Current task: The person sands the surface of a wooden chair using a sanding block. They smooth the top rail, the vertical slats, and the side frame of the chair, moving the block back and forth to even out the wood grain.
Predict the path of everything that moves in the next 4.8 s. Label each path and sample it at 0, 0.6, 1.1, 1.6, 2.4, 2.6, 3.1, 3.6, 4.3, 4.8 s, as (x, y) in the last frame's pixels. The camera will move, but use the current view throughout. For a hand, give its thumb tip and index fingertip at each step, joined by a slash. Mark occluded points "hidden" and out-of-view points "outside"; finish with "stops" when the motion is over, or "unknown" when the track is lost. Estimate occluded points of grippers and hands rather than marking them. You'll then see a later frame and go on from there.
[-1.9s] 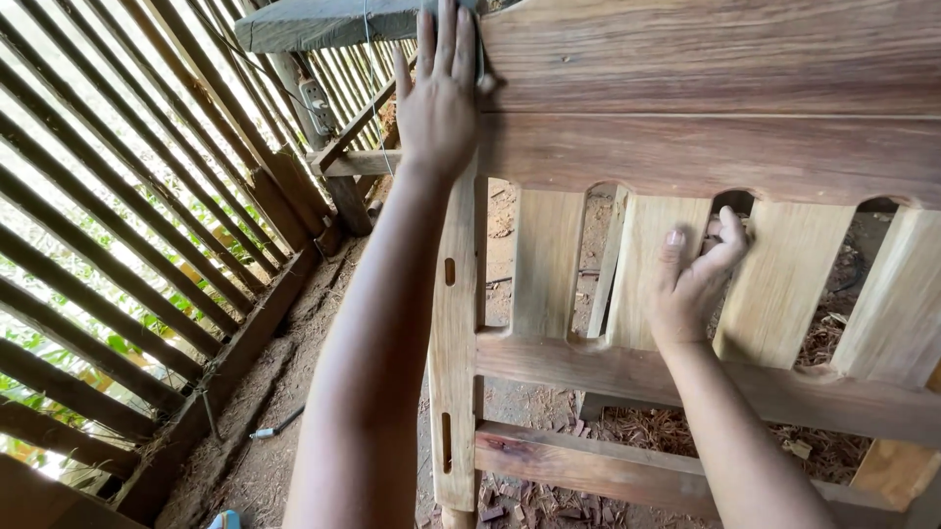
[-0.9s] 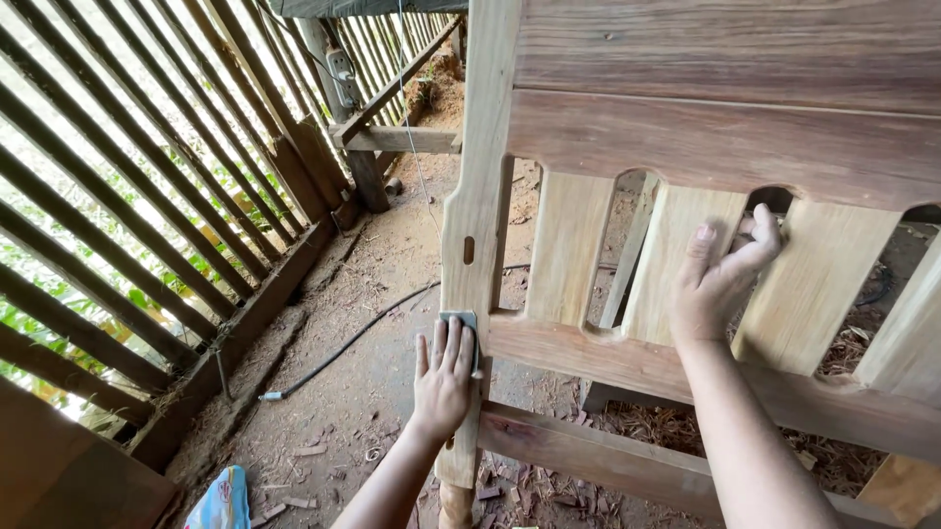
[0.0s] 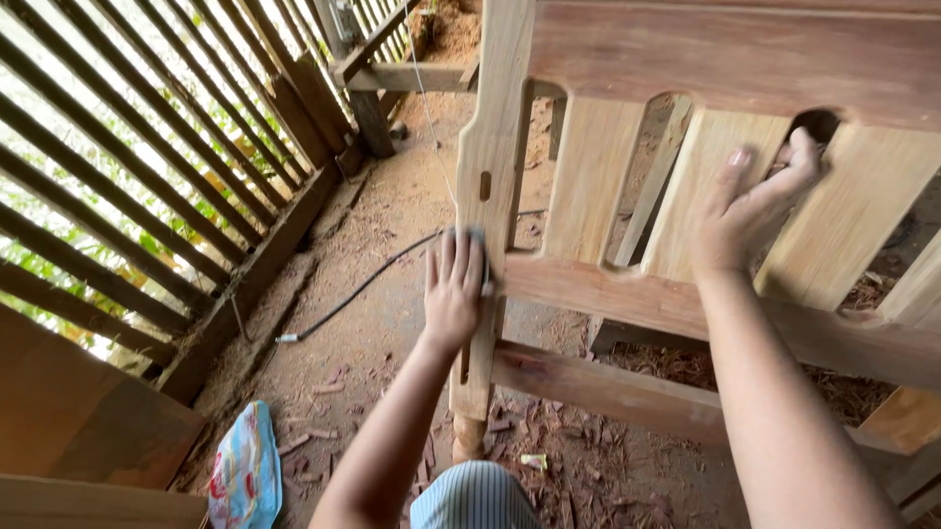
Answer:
gray sanding block: (469, 257) (461, 347) (454, 354) (454, 232) (481, 341) (474, 411) (481, 344) (480, 280) (482, 199) (467, 275)
left hand: (489, 275)/(472, 234) (487, 377)/(457, 332) (483, 383)/(443, 341) (487, 271)/(441, 226) (513, 377)/(483, 335) (504, 442)/(479, 405) (515, 386)/(483, 340) (521, 338)/(485, 280) (526, 263)/(488, 199) (505, 318)/(465, 266)

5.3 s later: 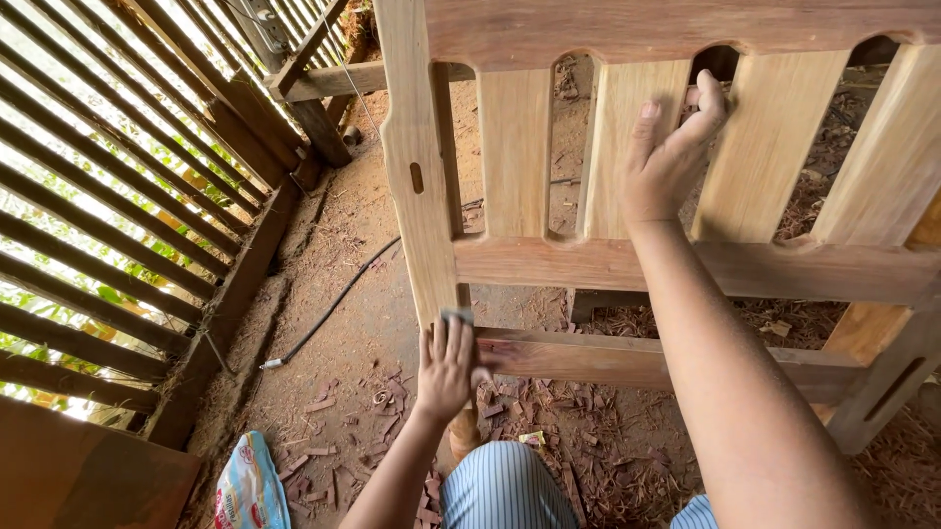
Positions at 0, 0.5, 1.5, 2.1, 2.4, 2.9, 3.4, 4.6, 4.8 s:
gray sanding block: (457, 326) (457, 304) (440, 318) (493, 334) (484, 320) (480, 324) (471, 317) (457, 294) (471, 292)
left hand: (489, 367)/(465, 323) (453, 340)/(470, 306) (427, 307)/(405, 310) (451, 294)/(402, 269) (450, 334)/(415, 287) (428, 311)/(416, 285) (424, 310)/(417, 291) (451, 330)/(396, 288) (451, 331)/(397, 288)
right hand: (654, 103)/(707, 72) (653, 102)/(705, 68) (457, 305)/(460, 302) (478, 319)/(477, 313) (468, 306)/(473, 303) (458, 314)/(472, 307) (449, 304)/(458, 284) (446, 280)/(457, 289) (459, 277)/(471, 292)

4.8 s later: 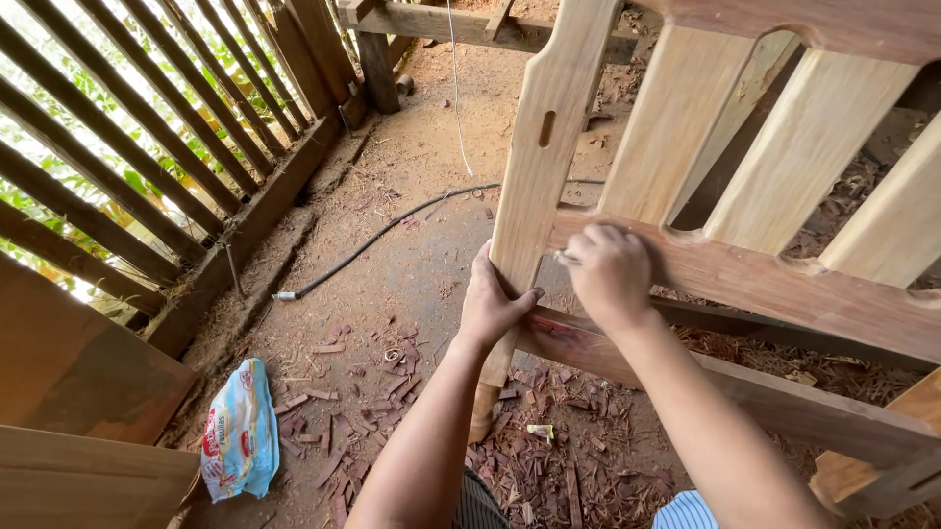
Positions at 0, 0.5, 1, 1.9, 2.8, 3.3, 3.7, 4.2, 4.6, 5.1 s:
gray sanding block: (573, 259) (545, 305) (539, 285) (549, 284) (549, 265) (542, 229) (549, 223) (550, 184) (610, 138) (698, 121)
left hand: (539, 294)/(489, 238) (520, 280)/(490, 238) (506, 267)/(494, 236) (503, 263)/(495, 233) (530, 264)/(487, 226) (499, 253)/(495, 228) stops
right hand: (564, 241)/(573, 259) (545, 282)/(549, 274) (549, 259)/(551, 254) (546, 257)/(552, 245) (536, 262)/(548, 256) (529, 226)/(562, 190) (551, 223)/(552, 195) (525, 205)/(560, 173) (600, 150)/(586, 155) (708, 130)/(704, 108)

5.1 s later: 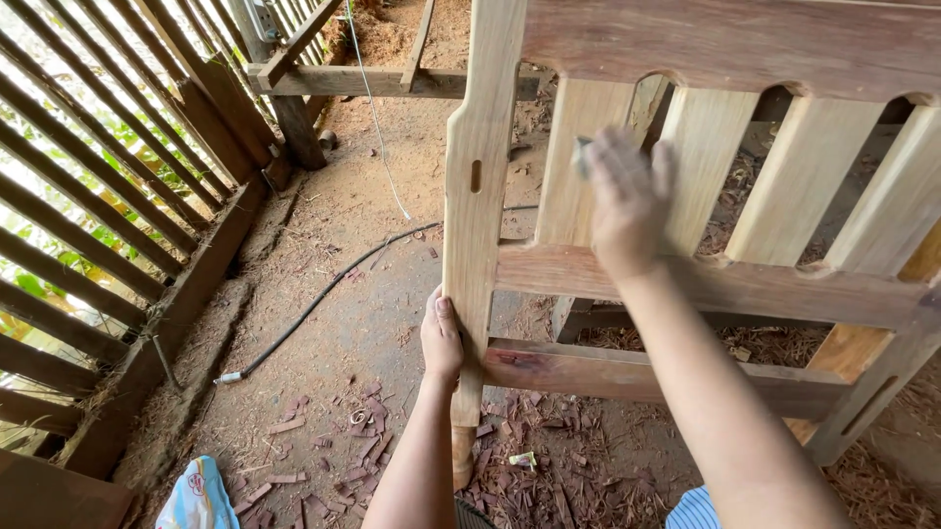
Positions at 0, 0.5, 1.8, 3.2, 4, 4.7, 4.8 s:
gray sanding block: (597, 156) (600, 102) (587, 107) (603, 151) (614, 235) (630, 144) (621, 187)
right hand: (607, 161)/(599, 145) (538, 169)/(575, 88) (528, 180)/(557, 94) (552, 228)/(567, 151) (567, 283)/(588, 213) (569, 204)/(597, 129) (567, 245)/(592, 174)

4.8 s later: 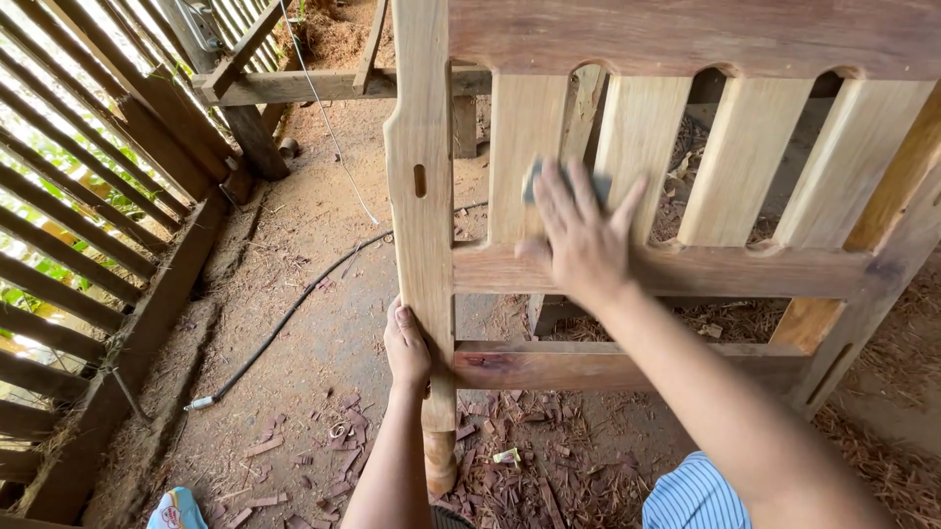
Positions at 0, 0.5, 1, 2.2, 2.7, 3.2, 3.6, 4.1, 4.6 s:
gray sanding block: (565, 185) (554, 190) (558, 199) (557, 128) (564, 133) (552, 157) (548, 243) (547, 165) (529, 194)
right hand: (516, 247)/(536, 174) (504, 250)/(525, 181) (511, 253)/(532, 186) (521, 178)/(523, 111) (521, 185)/(520, 118) (514, 207)/(515, 145) (535, 276)/(522, 246) (553, 188)/(534, 168) (517, 208)/(528, 175)

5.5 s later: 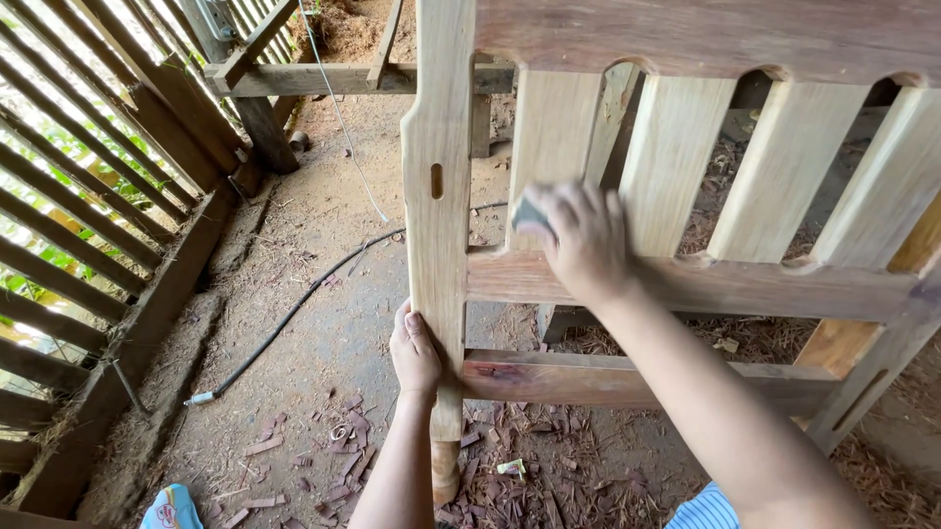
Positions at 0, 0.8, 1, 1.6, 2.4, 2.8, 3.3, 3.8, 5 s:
gray sanding block: (537, 215) (563, 186) (552, 238) (582, 178) (583, 174) (586, 183) (581, 179) (567, 202) (543, 173)
right hand: (518, 227)/(534, 185) (538, 203)/(557, 171) (539, 237)/(551, 203) (561, 191)/(581, 155) (560, 185)/(588, 148) (561, 196)/(584, 167) (561, 190)/(581, 161) (550, 207)/(567, 183) (528, 176)/(540, 157)

